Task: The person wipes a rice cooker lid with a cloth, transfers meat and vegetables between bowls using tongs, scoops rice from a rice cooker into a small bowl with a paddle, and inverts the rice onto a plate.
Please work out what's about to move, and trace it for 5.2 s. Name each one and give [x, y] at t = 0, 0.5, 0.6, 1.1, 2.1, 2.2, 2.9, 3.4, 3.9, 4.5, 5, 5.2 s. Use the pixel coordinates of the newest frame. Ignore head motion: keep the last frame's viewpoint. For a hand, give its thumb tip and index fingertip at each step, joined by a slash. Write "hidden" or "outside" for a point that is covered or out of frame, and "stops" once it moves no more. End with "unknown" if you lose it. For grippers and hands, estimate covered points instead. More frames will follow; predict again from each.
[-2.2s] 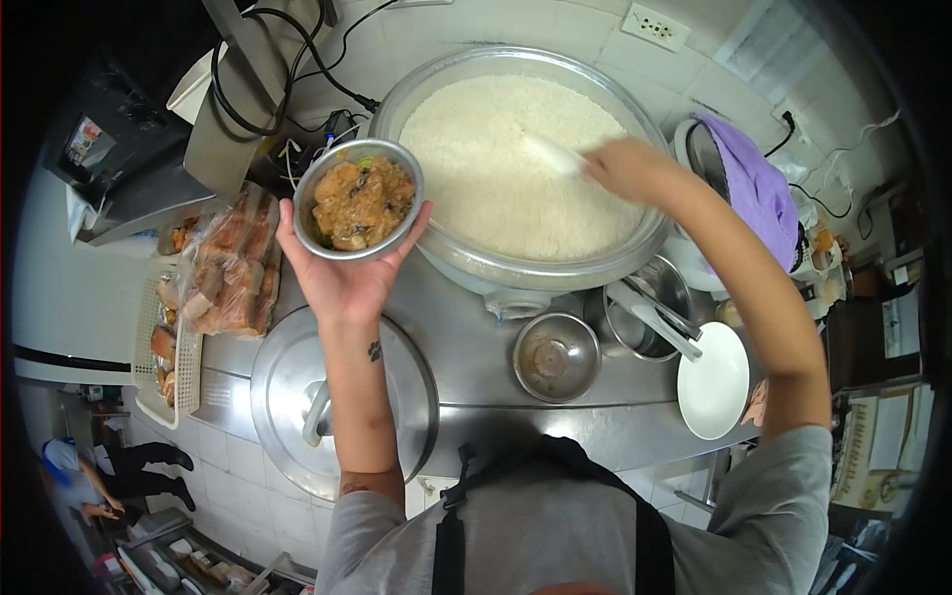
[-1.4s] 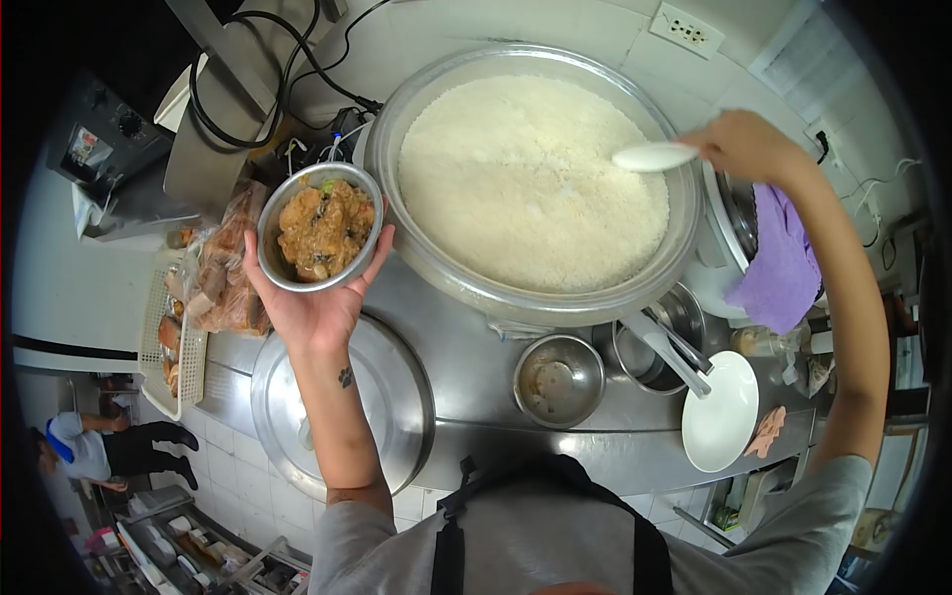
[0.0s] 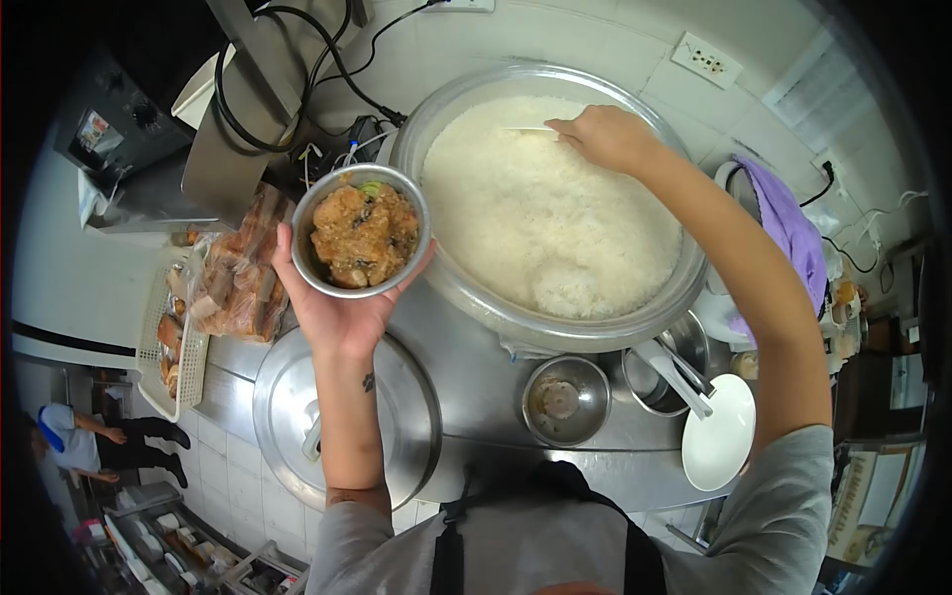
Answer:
small steel bowl of meat and rice: [360, 231] [385, 215] [392, 212] [423, 191] [528, 126] [525, 127] [527, 163] [506, 136] [492, 159] [419, 134] [415, 146] [431, 150]
white plastic rice paddle: [538, 129] [562, 162] [564, 169] [586, 187] [587, 84] [558, 110] [576, 135] [587, 169] [588, 140] [584, 153] [559, 176] [583, 184]
left hand: [280, 227]/[357, 184] [300, 209]/[377, 169] [307, 203]/[384, 166] [344, 165]/[416, 145] [468, 80]/[526, 78] [460, 82]/[523, 80] [454, 120]/[525, 108] [443, 119]/[463, 94] [426, 143]/[468, 118] [345, 129]/[406, 95] [339, 141]/[403, 107] [362, 141]/[418, 111]
right hand: [569, 137]/[554, 126] [579, 171]/[571, 166] [576, 175]/[570, 172] [594, 183]/[592, 195] [664, 163]/[606, 89] [652, 176]/[587, 111] [631, 190]/[606, 127] [585, 215]/[580, 169] [626, 220]/[612, 152] [617, 157]/[602, 147] [574, 178]/[578, 185] [586, 185]/[592, 199]

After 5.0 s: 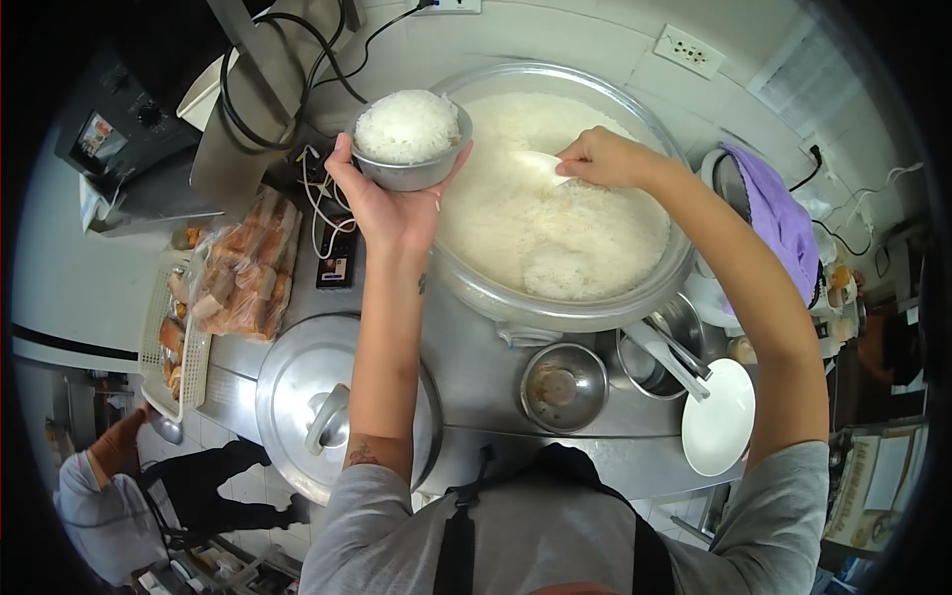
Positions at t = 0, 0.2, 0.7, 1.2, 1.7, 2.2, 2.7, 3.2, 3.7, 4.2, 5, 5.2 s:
small steel bowl of meat and rice: [409, 140] [424, 143] [503, 139] [512, 138] [522, 147] [519, 151] [524, 147] [503, 116] [503, 114] [501, 133] [507, 176] [502, 179]
white plastic rice paddle: [547, 167] [571, 173] [558, 118] [540, 139] [552, 127] [549, 138] [552, 126] [586, 194] [624, 168] [547, 157] [607, 146] [542, 175]
left hand: [339, 136]/[397, 105] [360, 135]/[411, 108] [449, 112]/[483, 105] [450, 107]/[501, 95] [465, 104]/[525, 106] [464, 110]/[521, 113] [466, 101]/[530, 112] [448, 82]/[512, 80] [437, 94]/[495, 69] [460, 138]/[433, 100] [440, 164]/[484, 131] [442, 168]/[473, 130]
right hand: [562, 168]/[566, 175] [574, 173]/[580, 188] [578, 156]/[576, 117] [588, 217]/[574, 150] [618, 169]/[585, 124] [636, 163]/[583, 131] [620, 160]/[583, 132] [647, 218]/[616, 176] [638, 202]/[623, 171] [545, 222]/[564, 156] [635, 180]/[616, 156] [580, 229]/[548, 181]

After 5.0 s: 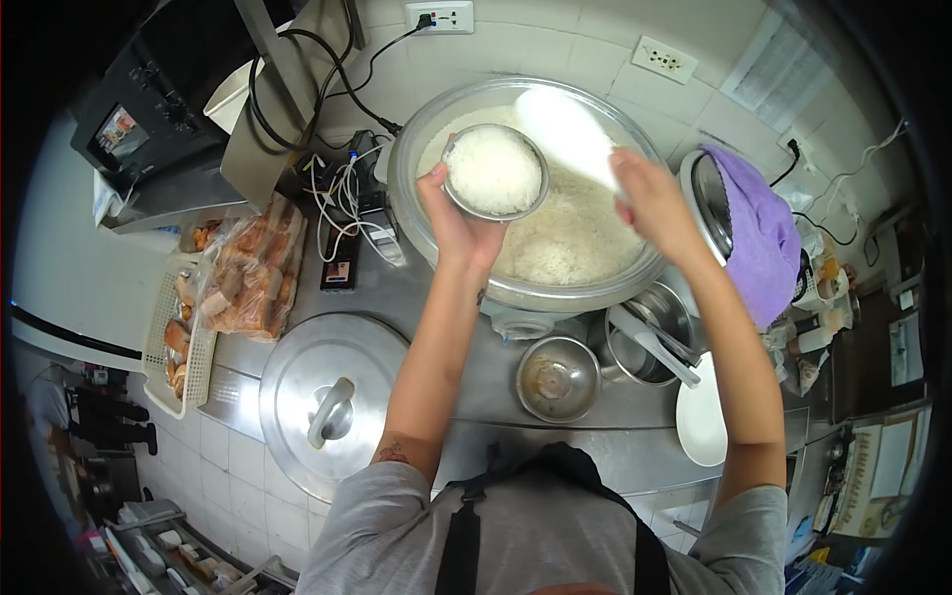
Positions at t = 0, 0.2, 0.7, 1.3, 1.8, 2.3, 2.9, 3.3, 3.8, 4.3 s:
small steel bowl of meat and rice: [495, 173] [491, 175] [497, 176] [512, 155] [508, 153] [418, 122] [423, 143] [480, 137] [494, 142] [488, 143]
white plastic rice paddle: [580, 143] [525, 169] [520, 152] [602, 87] [556, 109] [531, 136] [562, 128] [504, 129] [521, 120] [566, 167]
left hand: [438, 161]/[475, 136] [440, 165]/[467, 135] [443, 161]/[486, 142] [459, 127]/[513, 117] [456, 124]/[511, 118] [359, 112]/[410, 97] [368, 133]/[415, 111] [429, 116]/[470, 102] [442, 125]/[487, 109] [443, 135]/[457, 111]
right hand: [606, 169]/[590, 152] [560, 214]/[530, 174] [564, 199]/[518, 159] [621, 119]/[610, 72] [605, 160]/[569, 116] [553, 137]/[553, 136] [569, 132]/[569, 145] [557, 190]/[536, 131] [568, 153]/[544, 117] [570, 191]/[562, 162]

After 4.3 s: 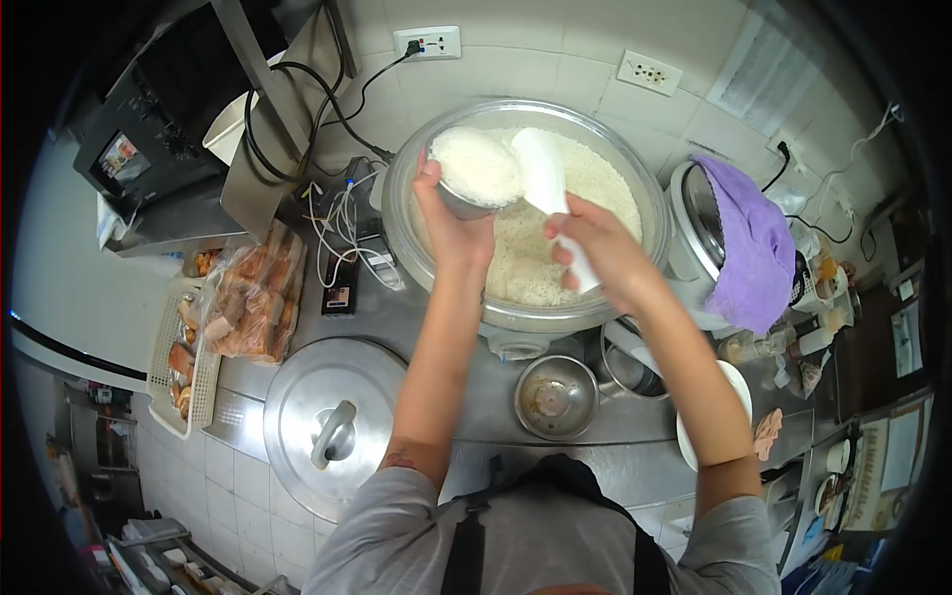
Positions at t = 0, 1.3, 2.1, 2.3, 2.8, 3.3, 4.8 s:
small steel bowl of meat and rice: [474, 171] [516, 198] [651, 248] [680, 265] [704, 290] [581, 407] [561, 405]
white plastic rice paddle: [550, 190] [561, 202] [711, 259] [724, 282] [759, 290] [648, 384] [585, 413]
left hand: [430, 166]/[445, 140] [454, 178]/[511, 156] [607, 205]/[651, 218] [646, 221]/[681, 228] [678, 261]/[700, 251] [541, 395]/[579, 370] [521, 396]/[553, 375]
right hand: [554, 215]/[548, 185] [594, 263]/[584, 196] [744, 321]/[729, 276] [756, 334]/[744, 297] [778, 336]/[772, 289] [668, 422]/[665, 384] [612, 431]/[599, 403]

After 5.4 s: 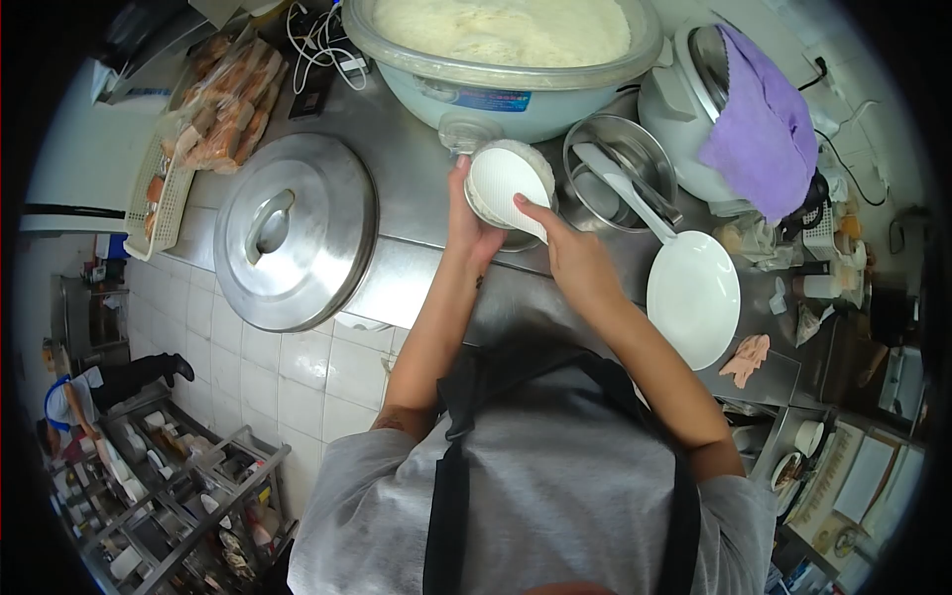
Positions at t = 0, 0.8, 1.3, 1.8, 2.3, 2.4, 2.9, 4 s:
small steel bowl of meat and rice: [509, 184] [518, 194] [539, 194] [543, 193] [529, 179] [537, 179] [531, 181] [513, 180]
white plastic rice paddle: [512, 198] [549, 189] [564, 185] [585, 153] [625, 211] [614, 219] [579, 178] [586, 210]
left hand: [455, 156]/[503, 150] [463, 159]/[514, 150] [491, 151]/[540, 153] [497, 142]/[549, 158] [489, 159]/[535, 144] [491, 161]/[537, 146] [466, 166]/[520, 143] [471, 155]/[518, 149]
right hand: [552, 231]/[524, 203] [584, 225]/[565, 186] [636, 227]/[595, 185] [655, 204]/[608, 165] [615, 257]/[636, 211] [608, 269]/[627, 224] [568, 262]/[597, 202] [546, 249]/[595, 213]

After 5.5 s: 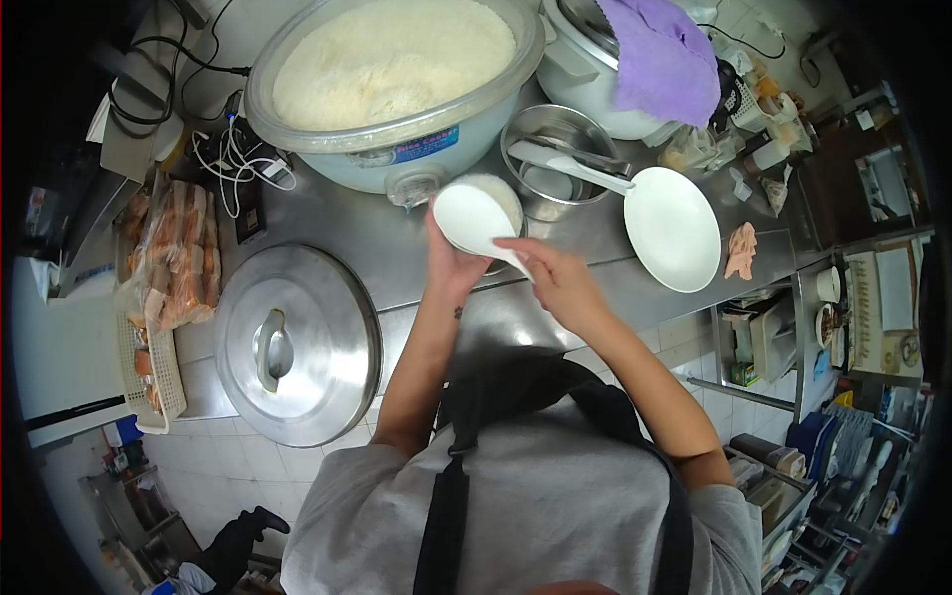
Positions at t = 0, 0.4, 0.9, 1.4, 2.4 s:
small steel bowl of meat and rice: [478, 216] [489, 216] [666, 235] [698, 222] [689, 227]
white plastic rice paddle: [483, 228] [503, 218] [767, 296] [750, 316] [663, 198]
left hand: [427, 199]/[476, 190] [436, 198]/[486, 191] [644, 196]/[671, 212] [697, 244]/[712, 212] [679, 237]/[690, 233]
right hand: [525, 258]/[504, 246] [538, 249]/[517, 235] [767, 321]/[748, 302] [755, 336]/[743, 337] [690, 227]/[688, 218]

